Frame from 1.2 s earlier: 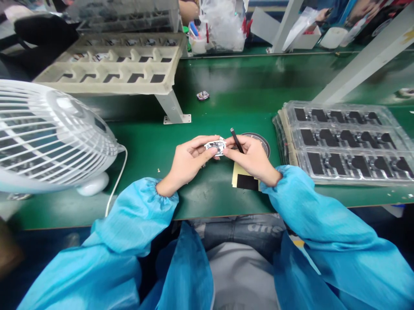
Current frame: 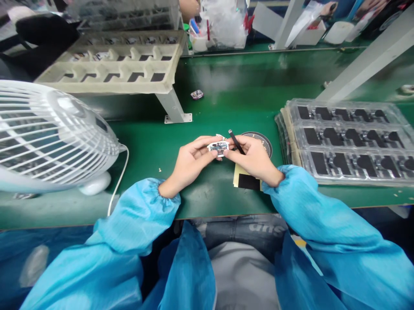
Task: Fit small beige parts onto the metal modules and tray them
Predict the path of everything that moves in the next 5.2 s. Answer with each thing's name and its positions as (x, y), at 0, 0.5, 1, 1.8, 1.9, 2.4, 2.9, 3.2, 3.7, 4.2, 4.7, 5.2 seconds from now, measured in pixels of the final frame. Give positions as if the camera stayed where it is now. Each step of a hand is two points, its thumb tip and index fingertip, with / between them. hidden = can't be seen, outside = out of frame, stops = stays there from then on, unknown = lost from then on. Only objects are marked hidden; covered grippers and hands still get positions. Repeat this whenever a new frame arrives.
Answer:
black tweezers: (237, 144) (235, 142) (236, 144) (230, 149) (230, 151) (253, 133) (270, 131) (263, 129) (267, 162) (266, 163) (285, 167) (272, 174)
small white metal module: (219, 147) (220, 148) (217, 148) (215, 153) (215, 154) (219, 114) (207, 104) stops
small white metal module: (197, 95) (197, 95) (197, 95) (197, 95) (197, 95) (197, 95) (208, 96) (213, 97) (239, 177) (235, 172) (238, 177) (238, 175)
left hand: (220, 151)/(222, 140) (224, 154)/(223, 143) (221, 150)/(221, 143) (217, 154)/(223, 146) (217, 154)/(223, 145) (215, 115)/(218, 109) (198, 91)/(187, 91) (210, 101)/(206, 91) (233, 186)/(242, 162) (235, 180)/(234, 163) (239, 182)/(237, 166) (237, 169)/(236, 165)
right hand: (220, 153)/(221, 148) (217, 153)/(222, 149) (218, 150)/(221, 145) (223, 151)/(221, 150) (223, 153)/(220, 151) (249, 137)/(251, 137) (279, 111)/(261, 132) (251, 136)/(253, 134) (257, 165)/(259, 162) (250, 168)/(258, 164) (266, 168)/(279, 165) (249, 177)/(258, 174)

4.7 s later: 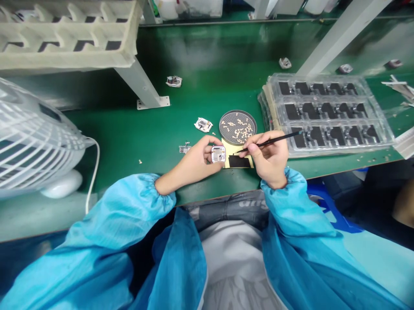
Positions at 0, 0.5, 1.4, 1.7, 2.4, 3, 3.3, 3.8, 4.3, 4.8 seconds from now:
black tweezers: (267, 143) (254, 152) (252, 151) (251, 150) (251, 150) outside hidden hidden hidden hidden
small white metal module: (218, 154) (218, 153) (215, 149) (218, 147) (216, 150) (243, 147) (250, 153) (242, 155) (212, 168) (197, 159)
clear plastic tray with black pads: (329, 112) (329, 112) (329, 112) (329, 112) (329, 112) (329, 112) (338, 109) hidden hidden hidden
left hand: (224, 164)/(222, 148) (221, 152)/(220, 148) (222, 152)/(221, 145) (222, 148)/(223, 143) (221, 145)/(220, 142) (221, 152)/(211, 136) (224, 148)/(215, 140) (220, 144)/(211, 137) (214, 142)/(207, 135) (208, 136)/(204, 132)
right hand: (249, 146)/(261, 142) (233, 157)/(242, 153) (231, 158)/(239, 150) (231, 157)/(238, 151) (235, 156)/(244, 152) outside/(387, 128) (320, 120)/(326, 130) unknown

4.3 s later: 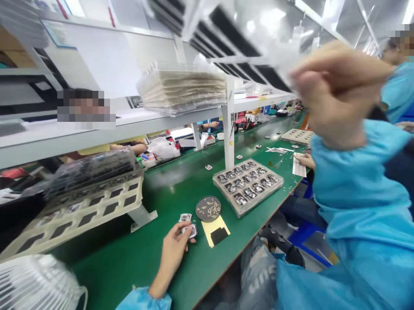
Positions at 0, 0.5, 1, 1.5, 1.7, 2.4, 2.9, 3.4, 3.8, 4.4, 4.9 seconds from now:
black tweezers: hidden (227, 57) (232, 122) (220, 151) (215, 163) (198, 204) (203, 201) (196, 211) (196, 208) (197, 208) (196, 211)
small white metal module: (190, 230) (186, 228) (186, 224) (193, 218) (193, 222) (187, 236) (185, 223) stops
clear plastic tray with black pads: (226, 39) (183, 66) (184, 68) hidden hidden hidden hidden hidden hidden hidden hidden
left hand: (195, 225)/(191, 224) (190, 224)/(188, 223) (190, 221)/(187, 219) (195, 209)/(193, 212) (196, 213)/(195, 215) (192, 220)/(191, 230) (185, 220)/(185, 217) (177, 220)/(183, 214) (189, 223)/(185, 213) stops
right hand: (306, 79)/(294, 70) (221, 59)/(224, 65) (227, 109)/(228, 113) (219, 176)/(223, 174) (220, 179)/(224, 177) (189, 208)/(186, 215) (191, 207)/(193, 206) (186, 221)/(193, 225) (187, 217)/(196, 223) (188, 218)/(195, 219) (187, 226)/(189, 220)

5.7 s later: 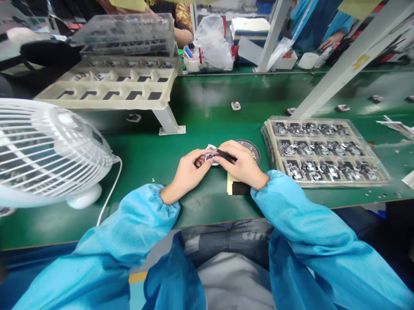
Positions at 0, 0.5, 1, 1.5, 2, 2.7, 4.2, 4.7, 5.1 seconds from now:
black tweezers: (225, 155) (227, 154) (223, 159) (233, 146) (256, 132) (255, 169) (256, 176) (259, 177) (260, 176)
small white metal module: (211, 157) (209, 157) (210, 156) (210, 149) (229, 106) (195, 123) stops
small white metal module: (235, 106) (235, 106) (235, 106) (235, 106) (232, 135) (228, 176) (224, 176) (225, 176) (228, 177)
left hand: (214, 159)/(215, 154) (212, 160)/(215, 154) (212, 160)/(215, 154) (209, 150)/(209, 142) (228, 111)/(222, 101) (231, 185)/(236, 169) (229, 173)/(232, 167) (229, 170)/(233, 165) (229, 167)/(232, 164)
right hand: (217, 158)/(215, 153) (218, 157)/(218, 157) (217, 160)/(213, 156) (230, 149)/(231, 149) (249, 129)/(239, 138) (249, 171)/(248, 170) (242, 178)/(243, 175) (244, 179)/(245, 175) (250, 180)/(251, 178)

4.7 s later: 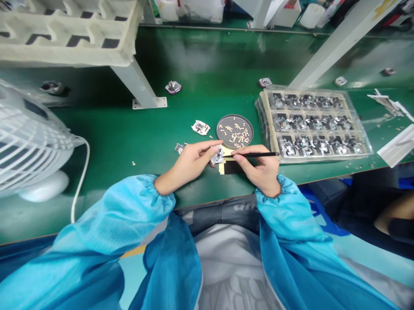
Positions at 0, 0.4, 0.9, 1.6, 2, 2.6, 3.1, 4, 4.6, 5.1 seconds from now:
black tweezers: (252, 155) (254, 154) (309, 142) (313, 126) (227, 132) (229, 119) (224, 122) (222, 129) stops
small white metal module: (217, 155) (218, 155) (217, 159) (217, 165) (214, 169) (200, 137) (202, 132) (205, 135) stops
small metal circuit insert: (287, 146) (287, 146) (287, 146) (290, 141) (211, 142) (211, 130) (207, 130) hidden hidden hidden
left hand: (220, 149)/(224, 143) (220, 146)/(223, 142) (225, 159)/(221, 153) (228, 158)/(221, 157) (221, 147)/(217, 150) (196, 125)/(205, 127) (205, 134)/(205, 122) (211, 142)/(209, 128) (210, 138)/(209, 133) (208, 138)/(207, 134)
right hand: (236, 157)/(237, 154) (243, 158)/(244, 157) (292, 148)/(296, 144) (296, 136)/(300, 137) (218, 138)/(216, 138) (214, 126)/(219, 133) (211, 129)/(217, 138) (206, 141)/(211, 134) stops

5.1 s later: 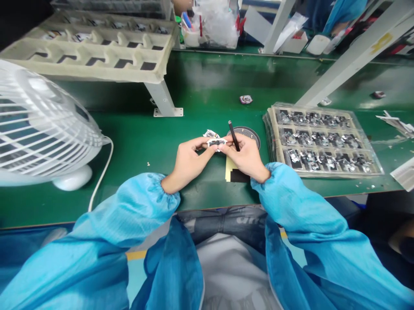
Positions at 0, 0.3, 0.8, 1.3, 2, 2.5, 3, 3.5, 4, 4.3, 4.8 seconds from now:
black tweezers: (234, 137) (238, 138) (227, 146) (246, 131) (253, 158) (256, 158) (259, 164) (258, 164) (258, 169) (258, 169) (269, 166)
small white metal module: (217, 142) (215, 144) (212, 146) (205, 99) (192, 100) stops
small white metal module: (246, 99) (246, 99) (246, 99) (246, 99) (244, 104) (225, 166) (226, 167) (226, 166) (226, 167) (225, 167) (229, 160)
left hand: (219, 146)/(218, 142) (216, 147)/(219, 141) (214, 148)/(218, 144) (203, 100)/(203, 96) (242, 116)/(240, 104) (227, 164)/(231, 161) (227, 164)/(232, 160) (226, 164)/(232, 160) (227, 165)/(234, 159) (228, 164)/(234, 159) (231, 158)/(234, 154)
right hand: (216, 147)/(221, 143) (223, 144)/(223, 141) (220, 151)/(219, 148) (241, 136)/(242, 137) (250, 157)/(246, 157) (249, 158)/(248, 158) (246, 165)/(245, 162) (245, 165)/(244, 162) (246, 172)/(244, 167) (246, 172)/(243, 168) (256, 165)/(256, 162)

